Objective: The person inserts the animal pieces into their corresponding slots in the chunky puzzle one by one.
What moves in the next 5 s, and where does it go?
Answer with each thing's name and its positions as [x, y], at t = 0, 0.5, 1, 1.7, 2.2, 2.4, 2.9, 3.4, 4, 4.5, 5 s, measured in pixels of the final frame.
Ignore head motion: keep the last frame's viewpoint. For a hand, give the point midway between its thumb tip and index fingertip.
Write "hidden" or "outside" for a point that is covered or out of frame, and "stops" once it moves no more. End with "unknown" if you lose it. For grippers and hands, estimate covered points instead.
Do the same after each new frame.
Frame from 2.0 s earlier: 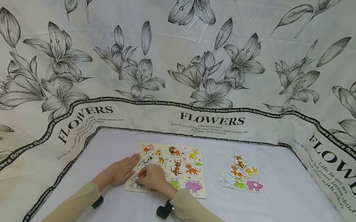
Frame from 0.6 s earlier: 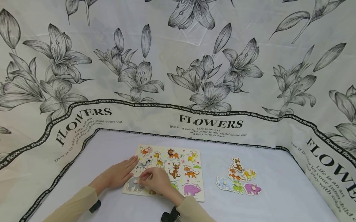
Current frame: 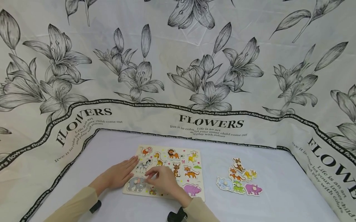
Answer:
right hand: [151, 177] [156, 175] [160, 177] [174, 173] [183, 172] [187, 171] [195, 169] [205, 168] [217, 169] [224, 171] [228, 176]

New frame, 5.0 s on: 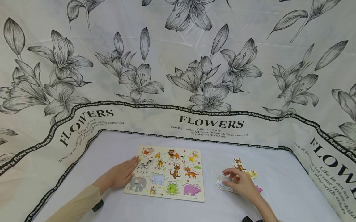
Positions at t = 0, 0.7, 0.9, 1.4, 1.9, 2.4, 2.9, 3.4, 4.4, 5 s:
light blue hippo puzzle piece: [223, 184] [223, 184] [223, 184] [223, 183] [222, 183] [219, 183] [218, 183] [218, 183] [215, 181] [205, 180]
right hand: [228, 176] [230, 180] [230, 181] [230, 182] [228, 181] [225, 181] [224, 182] [224, 182] [222, 180] [212, 178]

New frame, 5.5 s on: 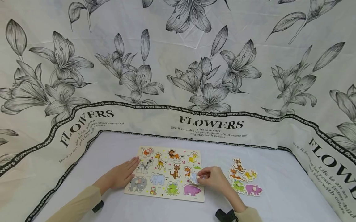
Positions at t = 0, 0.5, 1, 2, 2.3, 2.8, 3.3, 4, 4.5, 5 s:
light blue hippo puzzle piece: [195, 178] [187, 178] [178, 179] [161, 178] [158, 179] stops
right hand: [203, 177] [194, 177] [186, 178] [169, 177] [166, 177] [164, 178] [163, 178] [163, 178] [166, 178] [173, 176]

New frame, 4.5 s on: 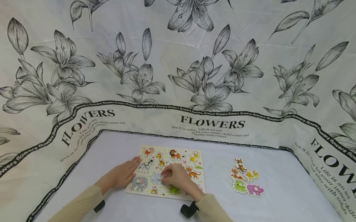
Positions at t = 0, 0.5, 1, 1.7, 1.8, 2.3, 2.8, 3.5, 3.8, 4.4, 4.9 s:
right hand: [167, 178] [174, 175] [182, 173] [195, 171] [197, 170] [208, 171] [219, 172] [234, 175] [238, 174] [243, 178] [244, 180]

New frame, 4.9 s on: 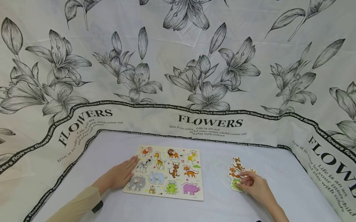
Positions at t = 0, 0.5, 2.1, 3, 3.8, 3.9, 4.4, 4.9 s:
green frog puzzle piece: [236, 184] [236, 184] [231, 182] [218, 177] [204, 173] [202, 173] [195, 174] [188, 176]
right hand: [242, 179] [241, 182] [238, 180] [224, 175] [211, 172] [209, 172] [201, 173] [194, 175]

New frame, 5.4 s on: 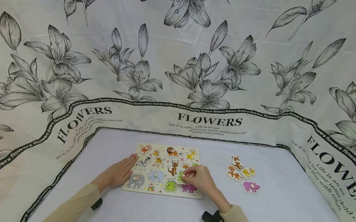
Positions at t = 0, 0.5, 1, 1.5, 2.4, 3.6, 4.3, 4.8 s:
green frog puzzle piece: [181, 178] [176, 180] [172, 184] stops
right hand: [188, 176] [182, 179] [178, 182] [177, 183] [176, 184] [180, 185] [194, 181] [206, 180]

